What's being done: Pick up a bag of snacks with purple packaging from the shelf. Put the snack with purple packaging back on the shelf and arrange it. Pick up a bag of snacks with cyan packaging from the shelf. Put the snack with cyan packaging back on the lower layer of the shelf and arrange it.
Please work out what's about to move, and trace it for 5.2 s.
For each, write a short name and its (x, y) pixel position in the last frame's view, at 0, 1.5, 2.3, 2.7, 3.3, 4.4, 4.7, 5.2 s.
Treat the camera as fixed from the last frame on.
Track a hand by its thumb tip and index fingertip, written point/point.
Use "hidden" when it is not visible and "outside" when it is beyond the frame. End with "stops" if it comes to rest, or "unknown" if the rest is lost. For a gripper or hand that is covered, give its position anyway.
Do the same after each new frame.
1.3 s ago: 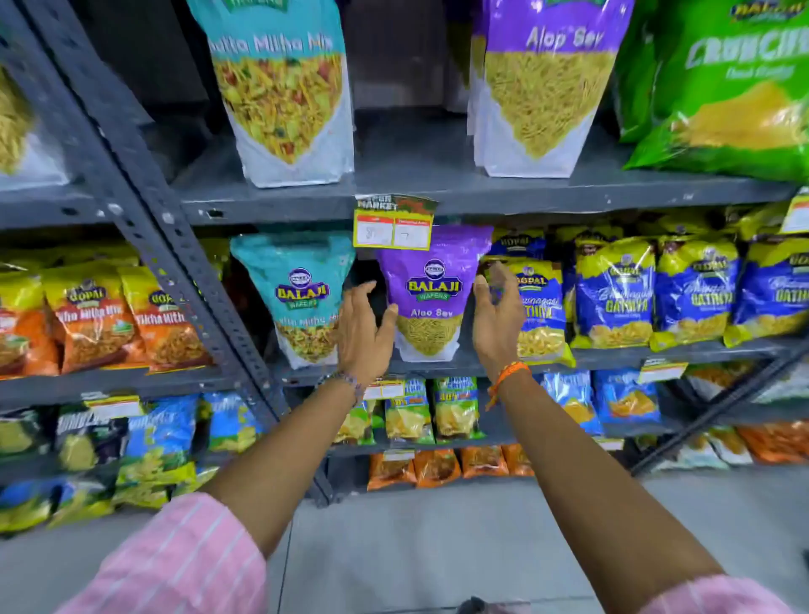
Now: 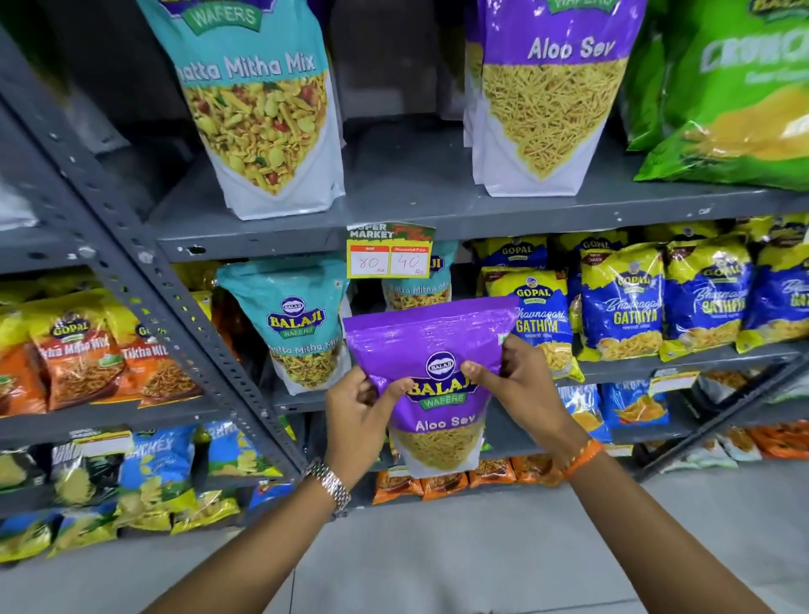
purple Aloo Sev snack bag: (435, 386) (405, 72) stops
cyan Khatta Mitha snack bag: (257, 82) (257, 82) (264, 73) (224, 97) (284, 223) (430, 308) (430, 311) (424, 317)
left hand: (406, 384)/(396, 367) (286, 15)/outside (267, 170)/(228, 130) (226, 198)/(175, 164) (286, 369)/(260, 303) (431, 368)/(406, 327) (424, 368)/(400, 324) (414, 364)/(379, 326)
right hand: (464, 364)/(469, 345) outside (300, 179)/(310, 131) (255, 185)/(265, 132) (321, 326)/(319, 265) (450, 356)/(450, 328) (446, 354)/(448, 323) (457, 343)/(481, 305)

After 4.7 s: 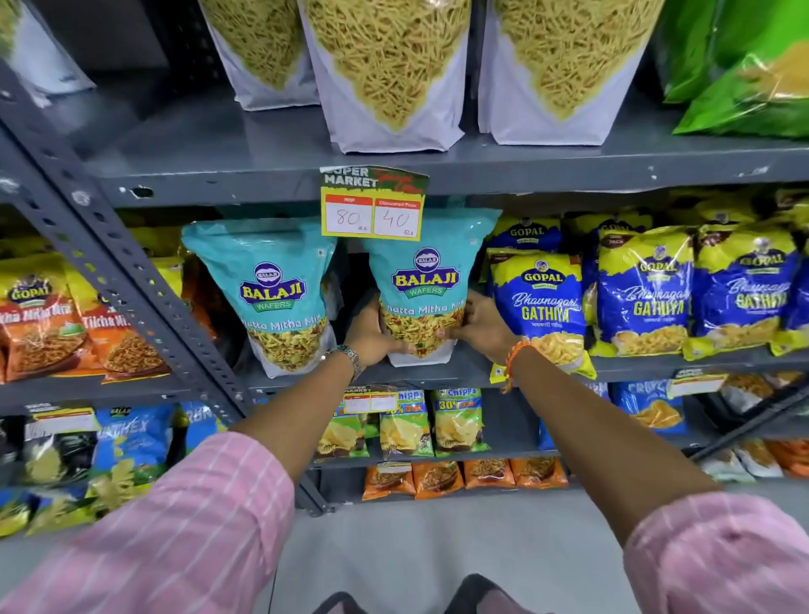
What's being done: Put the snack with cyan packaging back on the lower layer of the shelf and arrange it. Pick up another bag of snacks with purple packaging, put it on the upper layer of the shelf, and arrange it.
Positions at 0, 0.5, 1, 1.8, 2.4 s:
purple Aloo Sev snack bag: (389, 32) (389, 32) (389, 32) outside outside
left hand: (416, 351)/(392, 302) (404, 346)/(368, 302) (331, 50)/outside outside (173, 51)/(156, 13)
right hand: (441, 337)/(446, 303) (453, 323)/(483, 282) (428, 67)/(476, 20) (301, 44)/(354, 18) (228, 82)/(285, 43)

